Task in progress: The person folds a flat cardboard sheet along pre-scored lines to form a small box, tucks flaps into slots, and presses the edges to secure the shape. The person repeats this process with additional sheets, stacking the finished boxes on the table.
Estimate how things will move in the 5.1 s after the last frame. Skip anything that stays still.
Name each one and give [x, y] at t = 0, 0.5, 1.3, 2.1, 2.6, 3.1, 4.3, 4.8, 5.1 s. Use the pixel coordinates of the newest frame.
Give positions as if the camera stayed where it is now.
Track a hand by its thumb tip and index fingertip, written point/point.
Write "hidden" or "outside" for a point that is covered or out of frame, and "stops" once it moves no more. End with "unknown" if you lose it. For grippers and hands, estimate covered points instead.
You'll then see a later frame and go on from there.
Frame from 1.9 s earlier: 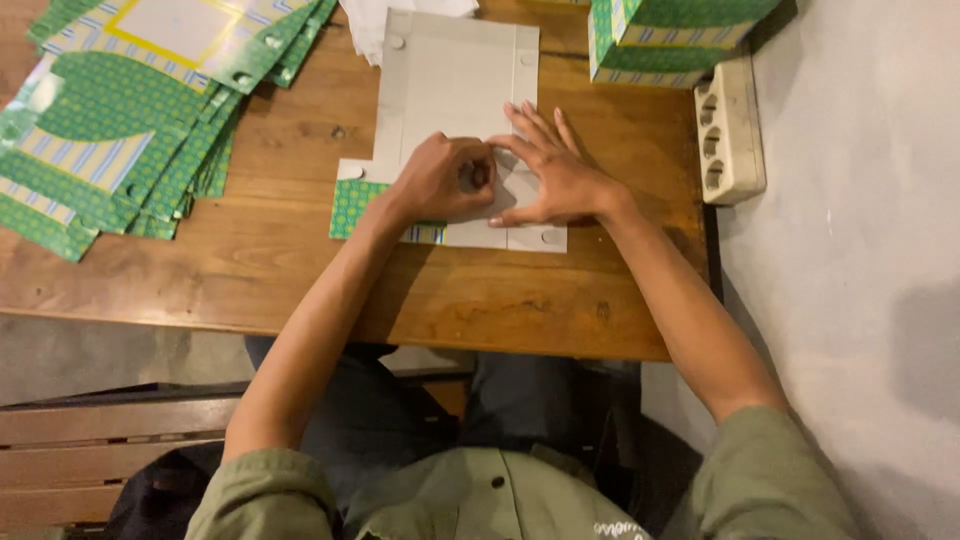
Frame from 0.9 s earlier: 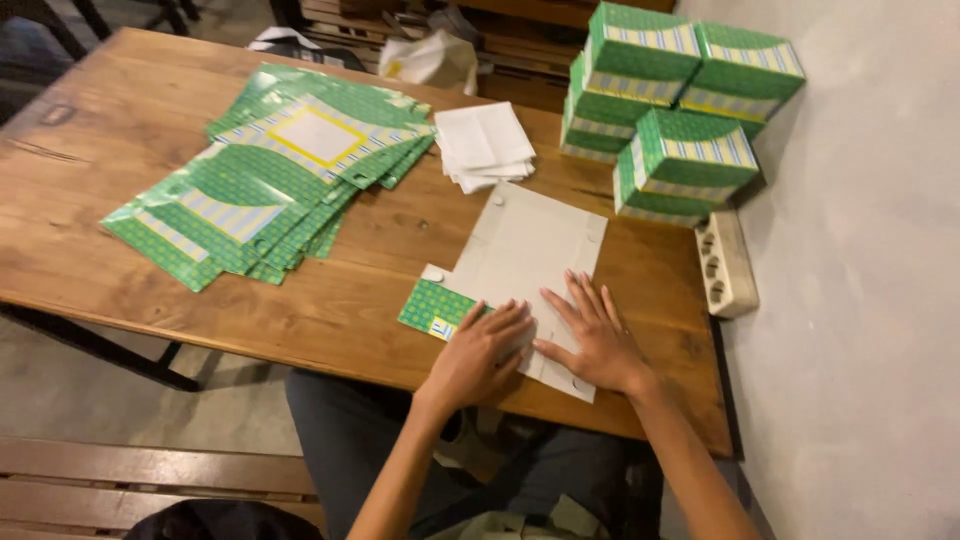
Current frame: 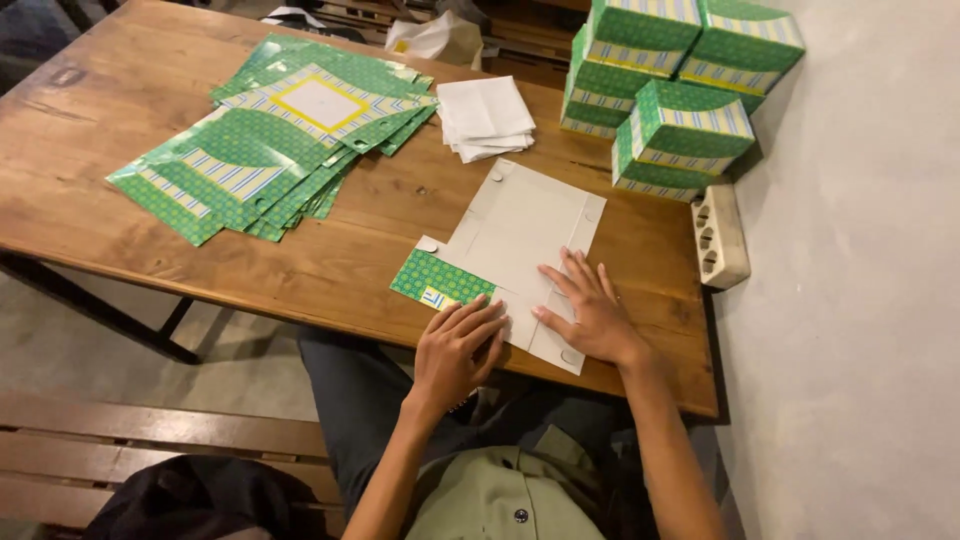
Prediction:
green patterned cardboard box sheet with white inside: [513, 261] [511, 261] [513, 257] [512, 260] [521, 255] [527, 248] stops
left hand: [503, 334]/[510, 320] [505, 333]/[510, 321] [474, 312]/[451, 282] [457, 306]/[408, 265] [492, 314]/[496, 304] [488, 295]/[489, 262] [488, 327]/[497, 262] [478, 274]/[493, 259] [481, 283]/[495, 262]
right hand: [534, 313]/[537, 269] [522, 342]/[540, 270] [524, 336]/[540, 269] [485, 325]/[502, 282] [531, 317]/[519, 277] [510, 298]/[509, 262] [500, 291]/[507, 257] unknown

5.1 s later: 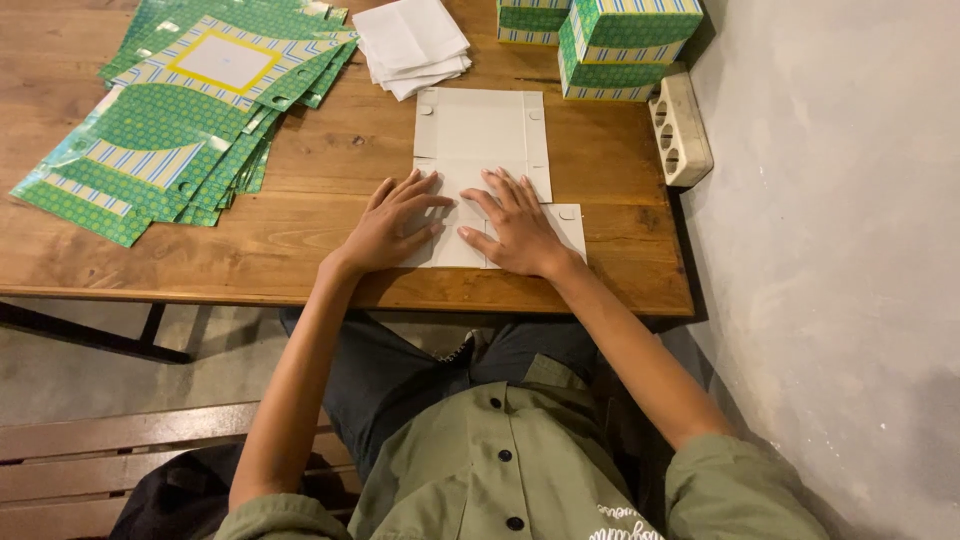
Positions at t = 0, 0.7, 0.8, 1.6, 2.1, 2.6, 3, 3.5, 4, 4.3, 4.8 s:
left hand: [439, 229]/[450, 204] [449, 267]/[453, 209] [449, 261]/[452, 209] [440, 235]/[448, 198] [449, 268]/[450, 201] [439, 228]/[448, 202] [449, 261]/[452, 202] [446, 241]/[451, 203] [451, 251]/[453, 203] [454, 268]/[452, 207] [489, 293]/[449, 221]
right hand: [462, 234]/[463, 196] [462, 234]/[464, 196] [462, 234]/[464, 197] [462, 234]/[464, 196] [464, 233]/[464, 197] [464, 233]/[465, 196] [464, 233]/[465, 197] [464, 232]/[465, 197] [467, 232]/[467, 199] [475, 233]/[473, 204] [511, 268]/[520, 225]

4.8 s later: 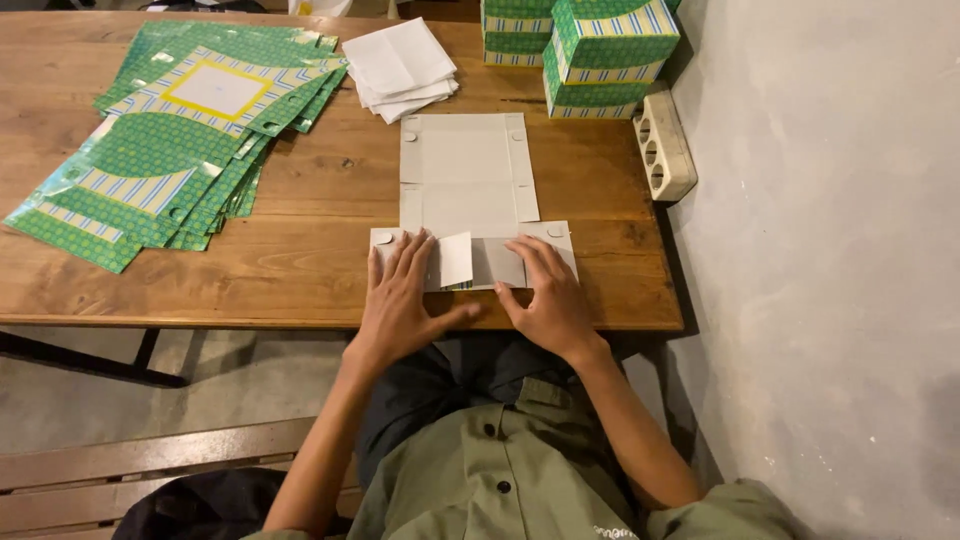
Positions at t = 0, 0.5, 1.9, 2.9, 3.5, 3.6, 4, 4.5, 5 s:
green patterned cardboard box sheet with white inside: [470, 208] [467, 216] [474, 245] [499, 251] [468, 261] stops
left hand: [476, 312]/[435, 242] [407, 287]/[404, 261] [467, 353]/[479, 344] [489, 314]/[489, 269] [452, 240]/[448, 208] [487, 272]/[480, 229] [506, 291]/[495, 236] stops
right hand: [497, 287]/[505, 245] [518, 288]/[519, 257] [620, 286]/[600, 325] [539, 175]/[531, 212] [525, 243]/[508, 254] [523, 256]/[513, 255] [525, 277]/[537, 237] [524, 217]/[541, 190] [514, 280]/[534, 237]

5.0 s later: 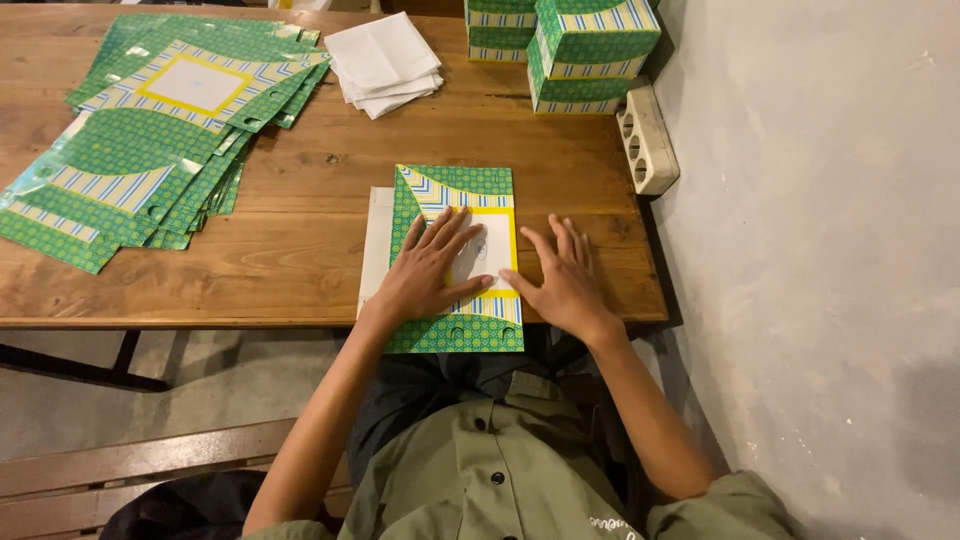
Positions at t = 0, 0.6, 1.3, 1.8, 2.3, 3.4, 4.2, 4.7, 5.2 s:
left hand: [492, 283]/[484, 230] [493, 283]/[483, 231] [494, 283]/[483, 231] [492, 281]/[483, 230] [492, 281]/[481, 229] [494, 281]/[481, 226] [445, 246]/[406, 203] [445, 283]/[383, 243] [446, 348]/[394, 245]
right hand: [503, 274]/[523, 231] [509, 259]/[523, 223] [506, 218]/[521, 188] [508, 294]/[518, 250] [506, 264]/[522, 224] [510, 243]/[523, 208] [507, 261]/[519, 224] [493, 286]/[515, 246] [491, 287]/[515, 247]

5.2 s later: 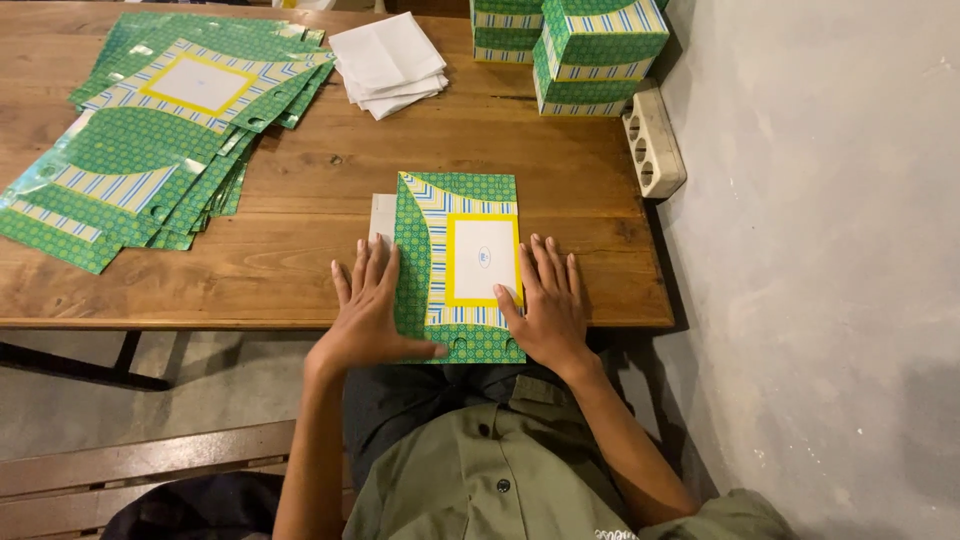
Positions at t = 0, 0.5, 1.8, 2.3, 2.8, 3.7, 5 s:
green patterned cardboard box sheet with white inside: [454, 267] [452, 267] [458, 254] [482, 258] [482, 258] [479, 259] [515, 255]
left hand: [449, 351]/[398, 247] [429, 368]/[429, 310] [575, 336]/[556, 247] [486, 288]/[478, 245] [361, 280]/[306, 255] [385, 280]/[357, 233] [368, 239]/[390, 216]
right hand: [494, 290]/[519, 250] [495, 290]/[519, 250] [631, 249]/[600, 231] [654, 258]/[637, 234] [569, 255]/[574, 217] [428, 291]/[442, 245] [454, 269]/[454, 236]

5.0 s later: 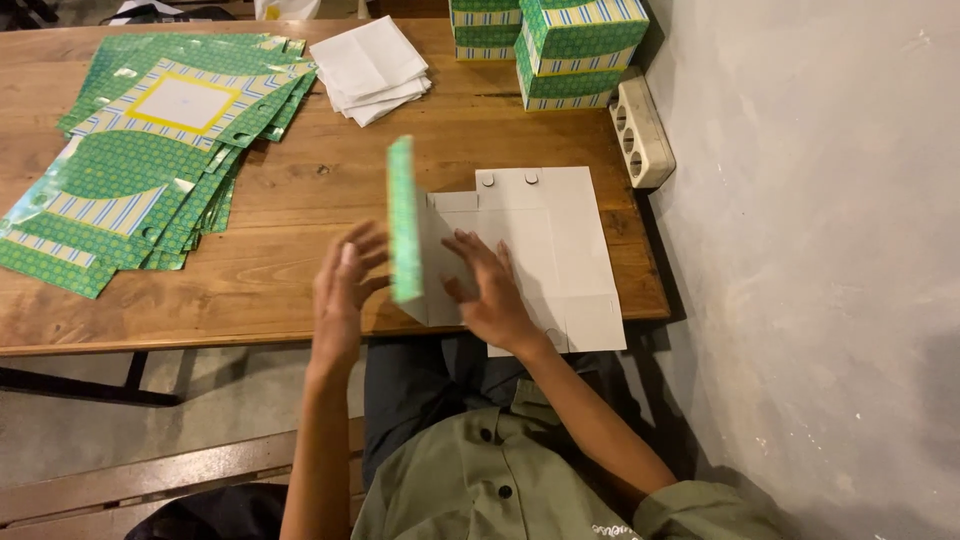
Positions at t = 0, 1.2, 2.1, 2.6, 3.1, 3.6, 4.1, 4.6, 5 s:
green patterned cardboard box sheet with white inside: [502, 255] [522, 258] [520, 259] [522, 259] [524, 262] stops
left hand: [352, 248]/[375, 223] [426, 294]/[399, 208] [435, 206]/[398, 162] [436, 240]/[404, 192] [439, 315]/[405, 248] [437, 256]/[404, 206] [435, 216]/[405, 171] [438, 284]/[410, 230] [448, 312]/[411, 244]
right hand: [443, 272]/[442, 239] [462, 272]/[460, 235] [460, 274]/[458, 236] [462, 275]/[458, 236] [464, 279]/[458, 240] stops

